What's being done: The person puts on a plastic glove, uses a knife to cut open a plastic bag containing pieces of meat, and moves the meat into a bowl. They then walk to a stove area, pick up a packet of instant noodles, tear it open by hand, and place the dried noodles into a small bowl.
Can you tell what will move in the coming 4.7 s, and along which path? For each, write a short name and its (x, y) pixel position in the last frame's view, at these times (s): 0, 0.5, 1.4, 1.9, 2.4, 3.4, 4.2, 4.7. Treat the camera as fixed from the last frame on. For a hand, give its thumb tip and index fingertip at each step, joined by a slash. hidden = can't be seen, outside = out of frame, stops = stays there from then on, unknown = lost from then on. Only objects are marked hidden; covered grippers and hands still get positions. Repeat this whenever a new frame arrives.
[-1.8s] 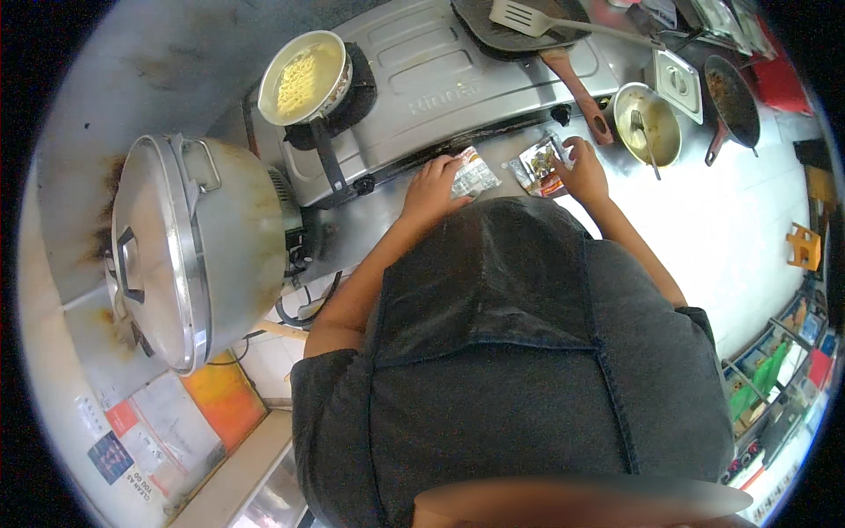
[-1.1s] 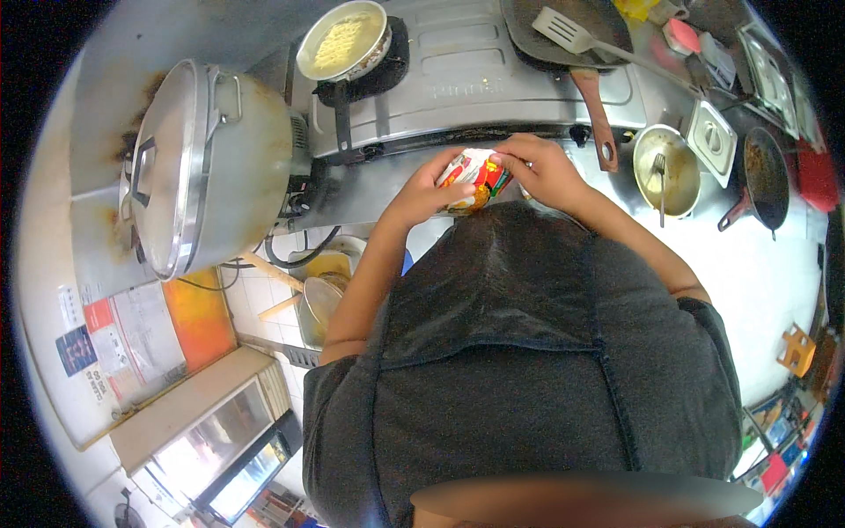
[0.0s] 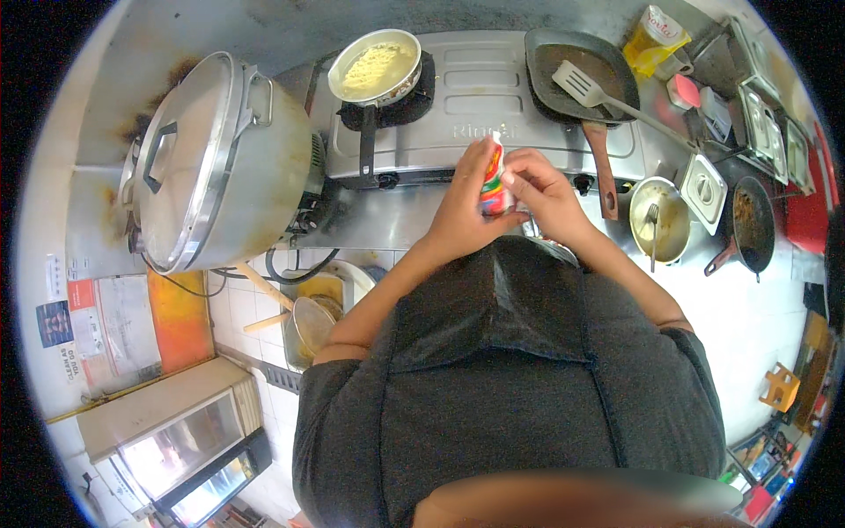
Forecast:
red and white instant noodle packet: (494, 178) (486, 186) (503, 202) (495, 205) (492, 212) (504, 176) (489, 164) (495, 172)
left hand: (521, 211)/(492, 141) (494, 207)/(497, 149) (502, 198)/(505, 165) (484, 201)/(490, 186) (481, 208)/(481, 200) (480, 203)/(467, 189) (480, 146)/(469, 140) (513, 188)/(495, 164)
right hand: (508, 178)/(501, 173) (492, 195)/(495, 175) (510, 174)/(512, 173) (514, 204)/(518, 197) (520, 214)/(521, 209) (524, 203)/(528, 191) (496, 173)/(509, 150) (511, 162)/(507, 147)

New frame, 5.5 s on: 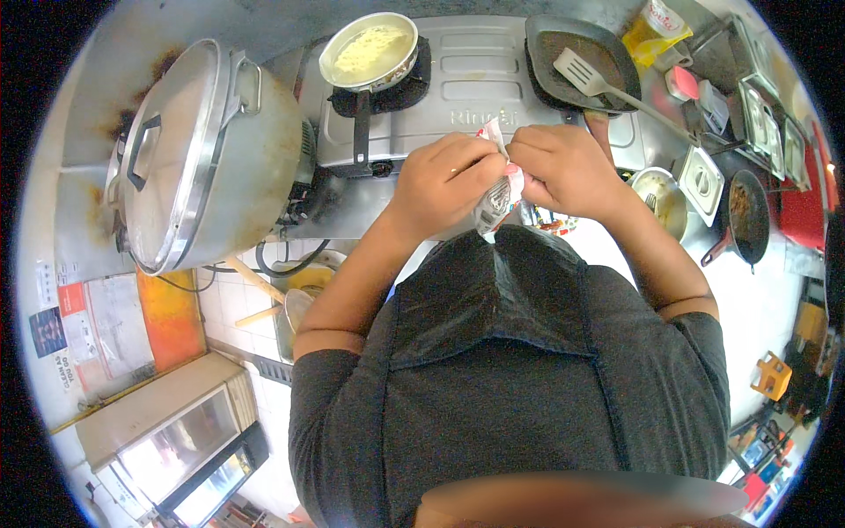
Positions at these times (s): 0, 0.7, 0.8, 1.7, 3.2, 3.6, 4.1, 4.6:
red and white instant noodle packet: (498, 189) (488, 172) (467, 154) (487, 169) (426, 161) (324, 80) (335, 66) (339, 119)
dried yellow noodle block: hidden hidden hidden (492, 160) hidden (331, 28) outside (370, 52)
left hand: (500, 180)/(502, 167) (456, 163)/(449, 152) (446, 152)/(436, 136) (458, 170)/(448, 165) (442, 216)/(436, 126) (339, 111)/(348, 68) (346, 75)/(345, 61) (373, 144)/(297, 110)
right hand: (518, 175)/(523, 162) (538, 181)/(550, 177) (542, 174)/(554, 173) (521, 146)/(528, 139) (463, 147)/(429, 124) (335, 21)/(314, 24) outside (350, 21)/(347, 17)

